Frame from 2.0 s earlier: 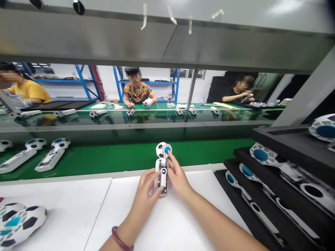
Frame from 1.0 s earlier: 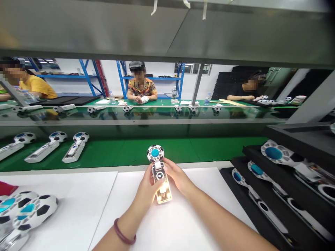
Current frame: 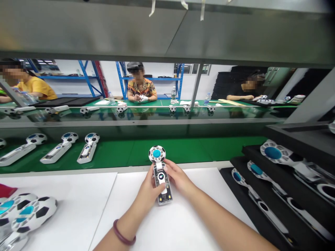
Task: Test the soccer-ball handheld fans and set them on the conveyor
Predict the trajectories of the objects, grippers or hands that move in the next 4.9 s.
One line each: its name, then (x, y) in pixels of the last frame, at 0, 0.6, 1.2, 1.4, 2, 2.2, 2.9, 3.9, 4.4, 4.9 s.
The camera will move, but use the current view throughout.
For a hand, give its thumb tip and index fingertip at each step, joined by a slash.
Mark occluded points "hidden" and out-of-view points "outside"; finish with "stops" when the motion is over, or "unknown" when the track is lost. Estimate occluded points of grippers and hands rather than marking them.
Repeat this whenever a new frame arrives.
soccer-ball handheld fan: (161, 175) (169, 176) (170, 178) (186, 156) (206, 150) (214, 147) (258, 133) stops
soccer-ball handheld fan: (89, 148) (89, 148) (89, 148) (89, 148) (89, 148) (89, 148) (117, 142) (194, 119) (185, 140) (173, 159)
soccer-ball handheld fan: (60, 148) (60, 148) (60, 148) (60, 148) (60, 148) (60, 148) (103, 141) (159, 129) (158, 153) (155, 160)
left hand: (166, 183)/(156, 163) (169, 190)/(163, 163) (171, 190)/(162, 162) (151, 168)/(144, 159) (149, 171)/(153, 167) (141, 162)/(141, 154) (113, 154)/(107, 154) (156, 142)/(144, 126) (143, 142)/(149, 147) (154, 166)/(150, 158)
right hand: (165, 167)/(162, 159) (169, 169)/(162, 167) (164, 167)/(159, 165) (172, 158)/(171, 154) unknown

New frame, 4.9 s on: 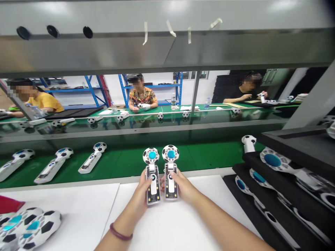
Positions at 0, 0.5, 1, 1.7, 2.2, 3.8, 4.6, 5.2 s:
soccer-ball handheld fan: (171, 172) (169, 174) (172, 174) (171, 175) (170, 176) hidden (203, 147) (221, 149)
soccer-ball handheld fan: (152, 176) (153, 177) (154, 177) (154, 177) (154, 178) hidden (177, 148) (177, 148)
soccer-ball handheld fan: (93, 158) (93, 158) (93, 158) (93, 158) (93, 158) (93, 158) (147, 151) (162, 148)
left hand: (155, 177)/(152, 168) (159, 182)/(154, 168) (158, 182)/(153, 170) (160, 184)/(153, 170) (159, 185)/(153, 171) unknown
right hand: (169, 174)/(167, 169) (166, 184)/(164, 169) (168, 183)/(164, 171) (168, 187)/(165, 171) (168, 187)/(164, 172) (211, 144)/(204, 134) (198, 136)/(201, 130) (177, 147)/(182, 138)

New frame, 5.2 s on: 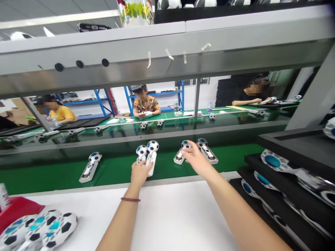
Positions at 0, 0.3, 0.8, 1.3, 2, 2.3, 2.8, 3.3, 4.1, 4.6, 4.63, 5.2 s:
soccer-ball handheld fan: (167, 153) (178, 150) (181, 165) (178, 170) (177, 173) stops
soccer-ball handheld fan: (129, 158) (161, 147) (163, 160) (163, 168) (164, 172) stops
right hand: (181, 152)/(185, 142) (174, 153)/(179, 144) (175, 152)/(180, 145) (173, 177)/(174, 166) (174, 181)/(173, 171) (174, 182)/(173, 171) (174, 182)/(173, 171) (175, 182)/(172, 172) (173, 182)/(171, 171) (175, 186)/(172, 172) stops

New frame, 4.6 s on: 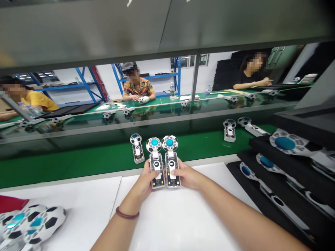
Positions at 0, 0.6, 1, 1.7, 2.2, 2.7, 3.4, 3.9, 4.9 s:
soccer-ball handheld fan: (172, 162) (172, 162) (172, 162) (232, 111) (204, 124) (196, 127) (189, 122) stops
soccer-ball handheld fan: (156, 162) (156, 163) (156, 163) hidden hidden (133, 141) (141, 139) hidden hidden
soccer-ball handheld fan: (138, 149) (138, 149) (138, 149) (138, 149) (138, 149) (138, 149) (160, 128) (80, 135) hidden
right hand: (171, 173)/(168, 158) (171, 173)/(168, 157) (171, 173)/(168, 158) (211, 125)/(205, 119) unknown

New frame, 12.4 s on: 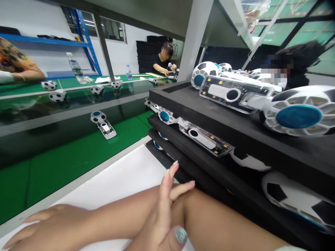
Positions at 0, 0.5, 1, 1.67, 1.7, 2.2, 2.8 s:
soccer-ball handheld fan: hidden hidden outside outside outside (7, 208) (20, 199)
left hand: (183, 239)/(167, 175) (177, 232)/(167, 175) (37, 160)/(25, 148) (28, 177)/(21, 183) (35, 175)/(27, 180) (51, 187)/(60, 178) (67, 186)/(58, 177)

